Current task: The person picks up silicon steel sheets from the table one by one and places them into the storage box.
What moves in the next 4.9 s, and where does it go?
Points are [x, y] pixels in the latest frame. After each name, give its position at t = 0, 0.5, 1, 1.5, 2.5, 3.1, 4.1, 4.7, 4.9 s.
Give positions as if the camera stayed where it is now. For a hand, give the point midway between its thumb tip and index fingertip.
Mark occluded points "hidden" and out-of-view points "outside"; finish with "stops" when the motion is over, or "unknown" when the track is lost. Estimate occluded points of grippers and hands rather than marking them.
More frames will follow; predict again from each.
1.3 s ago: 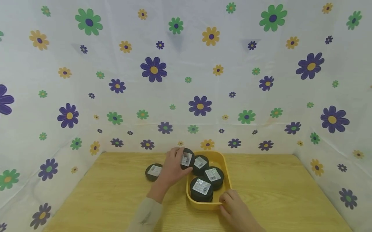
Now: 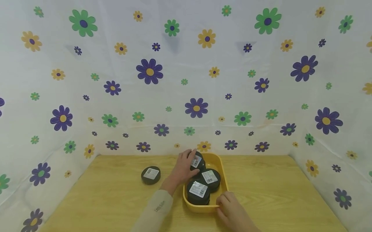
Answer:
left hand: [191, 156] [192, 156] [192, 157] [192, 157] [168, 159] [157, 166] [151, 169] stops

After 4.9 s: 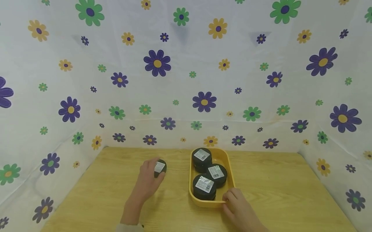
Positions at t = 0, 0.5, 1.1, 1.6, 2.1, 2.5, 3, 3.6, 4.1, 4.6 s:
black round silicon steel sheet with white label: [159, 168] [159, 168] [159, 168] [158, 168] [158, 167] [158, 167] [159, 169] [163, 168] [167, 166] [169, 167]
left hand: [157, 162] [157, 159] [159, 156] [158, 158] [158, 163] [156, 162] [158, 164] [161, 162] [165, 160] [167, 161]

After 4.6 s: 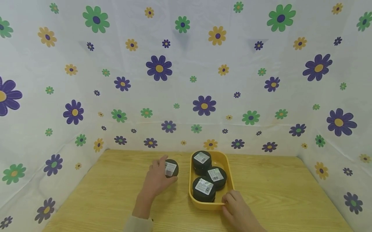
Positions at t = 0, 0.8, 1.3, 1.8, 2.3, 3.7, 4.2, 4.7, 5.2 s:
black round silicon steel sheet with white label: [170, 168] [171, 170] [177, 169] [184, 169] [195, 165] [217, 167] [219, 169] stops
left hand: [167, 163] [169, 164] [175, 164] [182, 165] [190, 161] [212, 163] [214, 164] [215, 167] [214, 168]

